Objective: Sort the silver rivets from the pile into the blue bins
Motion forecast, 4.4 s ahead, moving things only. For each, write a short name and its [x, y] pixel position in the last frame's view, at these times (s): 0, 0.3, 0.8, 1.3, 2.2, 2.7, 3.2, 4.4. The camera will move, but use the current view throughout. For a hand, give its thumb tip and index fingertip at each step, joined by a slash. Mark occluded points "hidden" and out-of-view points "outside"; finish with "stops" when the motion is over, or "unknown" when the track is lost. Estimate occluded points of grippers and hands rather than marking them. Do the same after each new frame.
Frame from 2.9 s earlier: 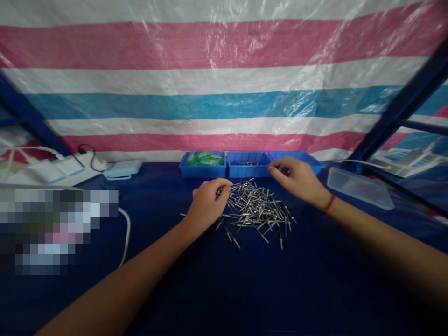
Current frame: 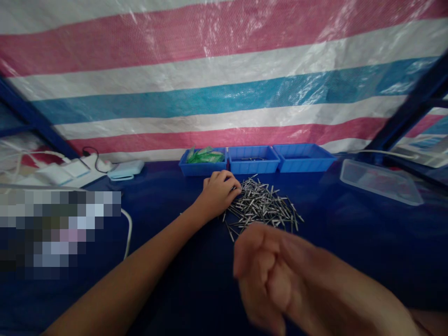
left hand: [240, 190]/[239, 190] [240, 183]/[246, 175] [252, 195]/[249, 193] [254, 198]/[253, 193] [234, 187]/[237, 178] [237, 190]/[239, 180] [242, 195]/[239, 199] [241, 196]/[243, 201]
right hand: [269, 243]/[239, 261] [262, 186]/[263, 193] [257, 193]/[257, 192] [258, 193]/[256, 188] [262, 153]/[260, 149] unknown

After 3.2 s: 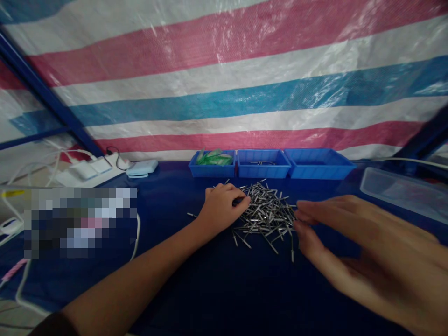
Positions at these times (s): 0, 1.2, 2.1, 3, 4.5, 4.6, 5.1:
left hand: [249, 199]/[246, 203] [248, 200]/[250, 205] [242, 199]/[243, 202] [272, 215]/[274, 213] [240, 208]/[239, 212] [240, 206]/[238, 211] [262, 207]/[264, 209]
right hand: [303, 237]/[293, 224] [285, 223]/[273, 211] [280, 224]/[268, 212] [280, 215]/[274, 212] [281, 195]/[279, 186] [282, 196]/[279, 188] [272, 209]/[267, 207]

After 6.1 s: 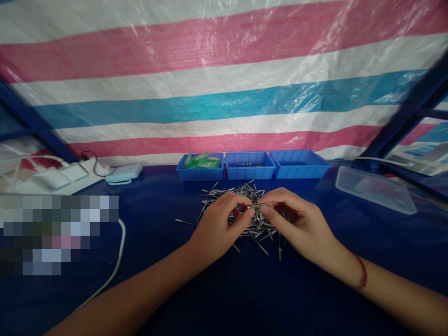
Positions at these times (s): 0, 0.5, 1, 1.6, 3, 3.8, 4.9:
silver rivet: [256, 205] [254, 208] [264, 162] hidden hidden hidden hidden
left hand: [251, 212]/[252, 209] [250, 210]/[250, 208] [236, 202]/[237, 188] [230, 215]/[231, 217] [240, 210]/[239, 211] [236, 209]/[242, 211] [253, 216]/[251, 204]
right hand: [263, 210]/[259, 208] [261, 212]/[253, 209] [270, 168]/[266, 170] [274, 186]/[271, 182] [272, 195]/[266, 193] [270, 196]/[263, 196] [261, 209]/[256, 212]

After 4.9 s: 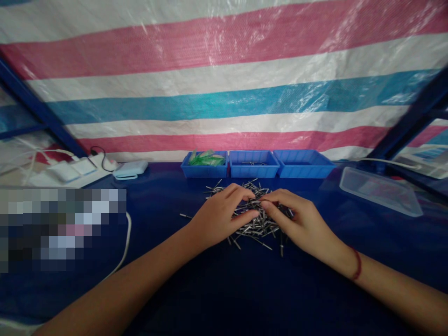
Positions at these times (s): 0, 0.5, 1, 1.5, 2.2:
left hand: [256, 212]/[254, 200] [258, 209]/[256, 205] [255, 207]/[255, 205] [259, 211]/[263, 211] [239, 217]/[243, 218]
right hand: [264, 205]/[259, 209] [260, 208]/[255, 218] [264, 209]/[259, 207] [271, 215]/[268, 215] [272, 185]/[269, 180]

